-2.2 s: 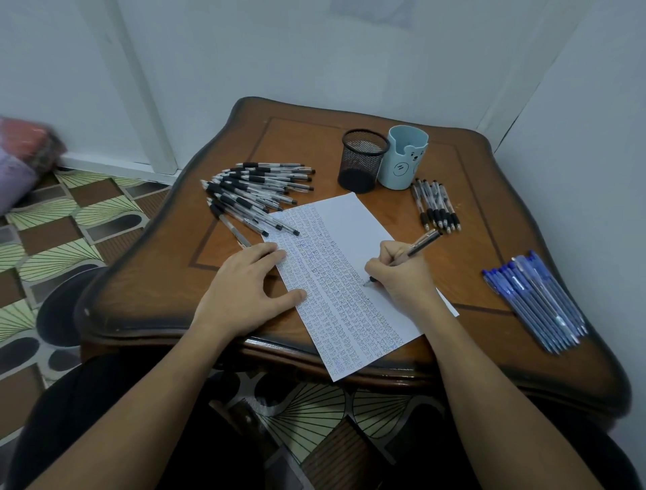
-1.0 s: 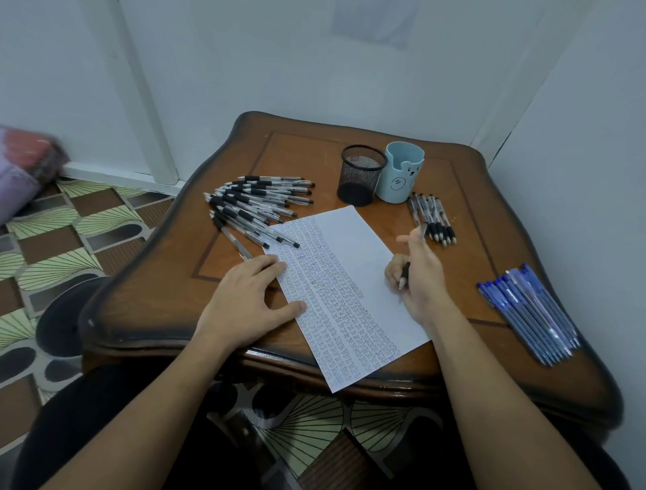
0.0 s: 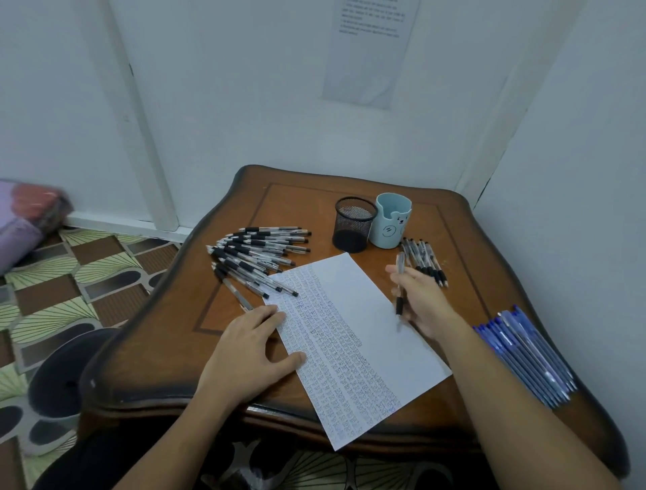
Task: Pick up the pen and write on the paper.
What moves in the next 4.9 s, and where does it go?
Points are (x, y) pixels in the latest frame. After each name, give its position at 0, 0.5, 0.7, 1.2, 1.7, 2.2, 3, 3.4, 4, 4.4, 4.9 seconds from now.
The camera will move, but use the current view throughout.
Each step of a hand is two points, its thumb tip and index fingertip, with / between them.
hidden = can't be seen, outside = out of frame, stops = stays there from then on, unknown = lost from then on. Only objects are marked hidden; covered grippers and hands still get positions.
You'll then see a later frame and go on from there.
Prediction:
clear pen with black grip: (401, 285) (402, 274) stops
clear pen with black grip: (266, 279) (266, 279) (266, 279) (344, 273) (397, 292) (398, 307) (394, 317) stops
right hand: (391, 273)/(382, 269) (377, 250)/(380, 251) (298, 284)/(299, 281) (355, 245)/(352, 246) (386, 258)/(375, 260) (368, 292)/(367, 309) (362, 328)/(384, 337) (362, 327)/(386, 337) (363, 327)/(387, 337) (367, 324)/(391, 335) (369, 323)/(394, 334)

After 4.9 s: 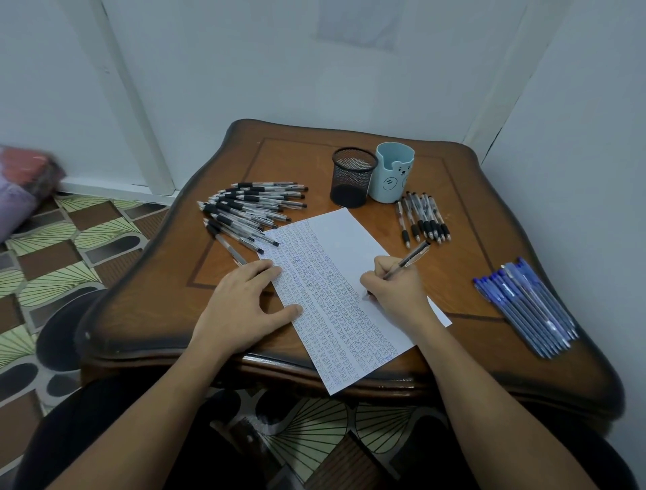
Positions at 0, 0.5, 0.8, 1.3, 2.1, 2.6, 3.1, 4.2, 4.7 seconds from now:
clear pen with black grip: (397, 268) (397, 266) (416, 261) (400, 254) (405, 221) stops
clear pen with black grip: (260, 210) (260, 210) (260, 210) (260, 210) (260, 210) (259, 210) (326, 202) (404, 258) (403, 274)
right hand: (366, 276)/(392, 285) (365, 276)/(389, 287) (378, 261)/(388, 273) (402, 241)/(383, 248) (402, 198)/(406, 200) (284, 217)/(282, 215) (350, 183)/(346, 184) (377, 246)/(386, 259) (362, 280)/(384, 289)

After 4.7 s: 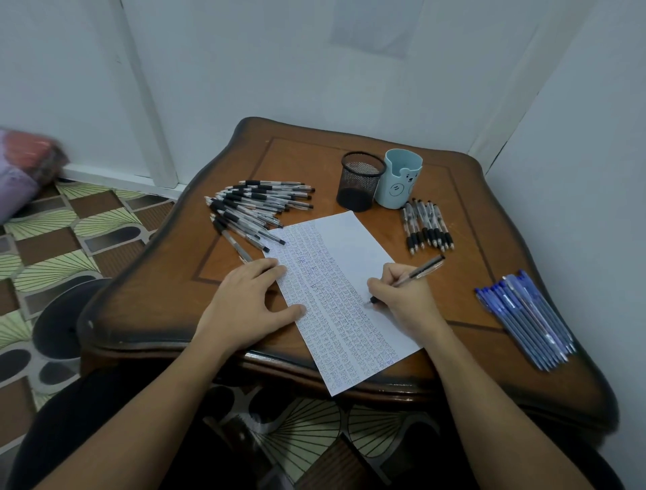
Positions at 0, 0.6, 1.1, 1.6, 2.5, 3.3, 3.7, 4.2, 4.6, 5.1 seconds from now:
clear pen with black grip: (408, 280) (406, 278) (409, 278) (408, 278) (407, 278) (423, 271) (403, 271) (405, 239) (406, 231) (407, 230)
clear pen with black grip: (257, 226) (257, 226) (257, 226) (257, 226) (257, 226) (257, 226) (257, 226) (257, 226) (257, 226) (277, 225)
right hand: (366, 283)/(388, 294) (369, 288)/(394, 295) (370, 283)/(394, 293) (369, 285)/(395, 294) (371, 285)/(397, 294) (387, 255)/(389, 281) (405, 247)/(385, 257) (398, 225)/(394, 234) (399, 205)/(403, 205) (290, 229)/(292, 232)

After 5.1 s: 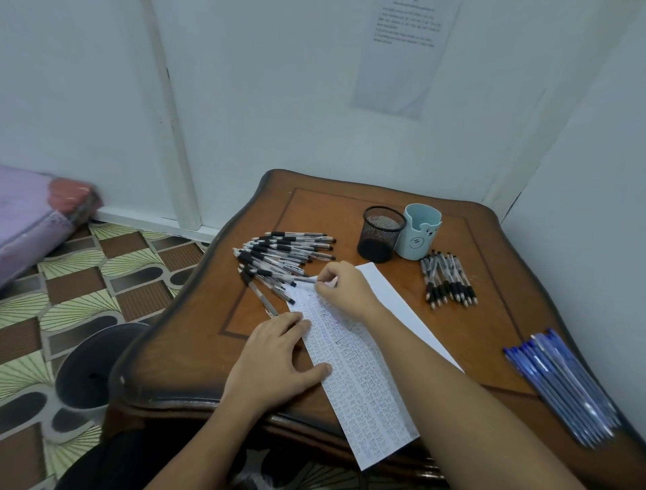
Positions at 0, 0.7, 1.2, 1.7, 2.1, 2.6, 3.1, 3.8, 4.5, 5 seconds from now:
clear pen with black grip: (303, 279) (419, 304) (446, 328) (437, 346) (435, 346) (435, 346) (437, 345) (438, 345) (441, 343) (470, 338)
right hand: (316, 283)/(317, 286) (417, 246)/(411, 256) (413, 308)/(419, 326) (394, 348)/(420, 360) (393, 352)/(425, 360) (396, 350)/(426, 361) (398, 351)/(429, 362) (399, 348)/(428, 361) (403, 346)/(432, 360) (425, 320)/(431, 339)

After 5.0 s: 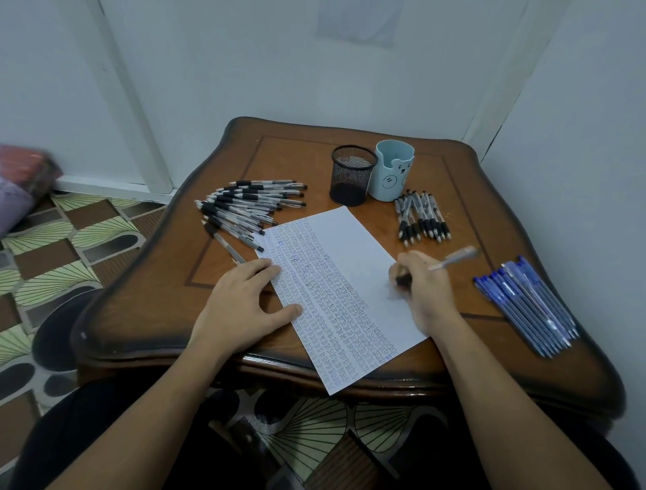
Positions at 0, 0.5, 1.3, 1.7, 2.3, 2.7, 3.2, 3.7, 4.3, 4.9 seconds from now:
clear pen with black grip: (436, 267) (404, 256) hidden hidden hidden hidden hidden hidden hidden hidden
clear pen with black grip: (249, 213) (249, 213) (249, 213) (247, 214) (349, 202) (395, 237) (408, 263) (408, 275) stops
right hand: (395, 256)/(399, 271) (394, 235)/(385, 246) (380, 200)/(380, 200) (262, 220)/(267, 220) (356, 170)/(347, 171) (378, 203)/(364, 199) (380, 246)/(379, 263) (370, 281)/(394, 291) (368, 287)/(395, 294) (370, 289)/(397, 294)

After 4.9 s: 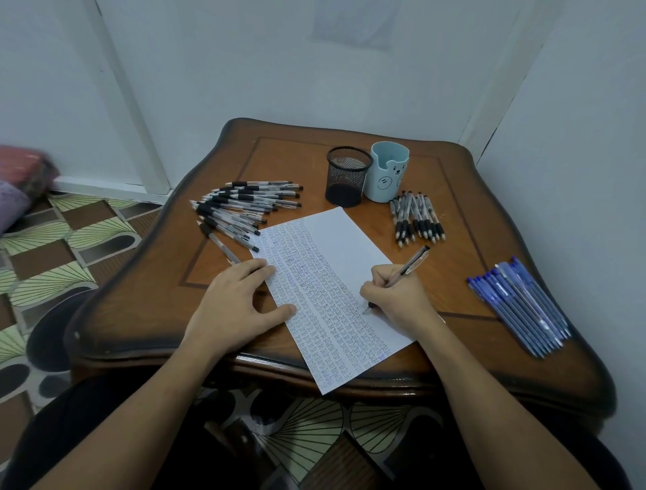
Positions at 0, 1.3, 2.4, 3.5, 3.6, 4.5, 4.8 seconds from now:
clear pen with black grip: (398, 278) (399, 278) (404, 274) (390, 264) (385, 262) hidden hidden
right hand: (364, 289)/(390, 294) (364, 289)/(390, 294) (369, 285)/(395, 290) (392, 242)/(371, 255) (386, 245)/(366, 252) (372, 196)/(372, 197) (265, 219)/(261, 217)

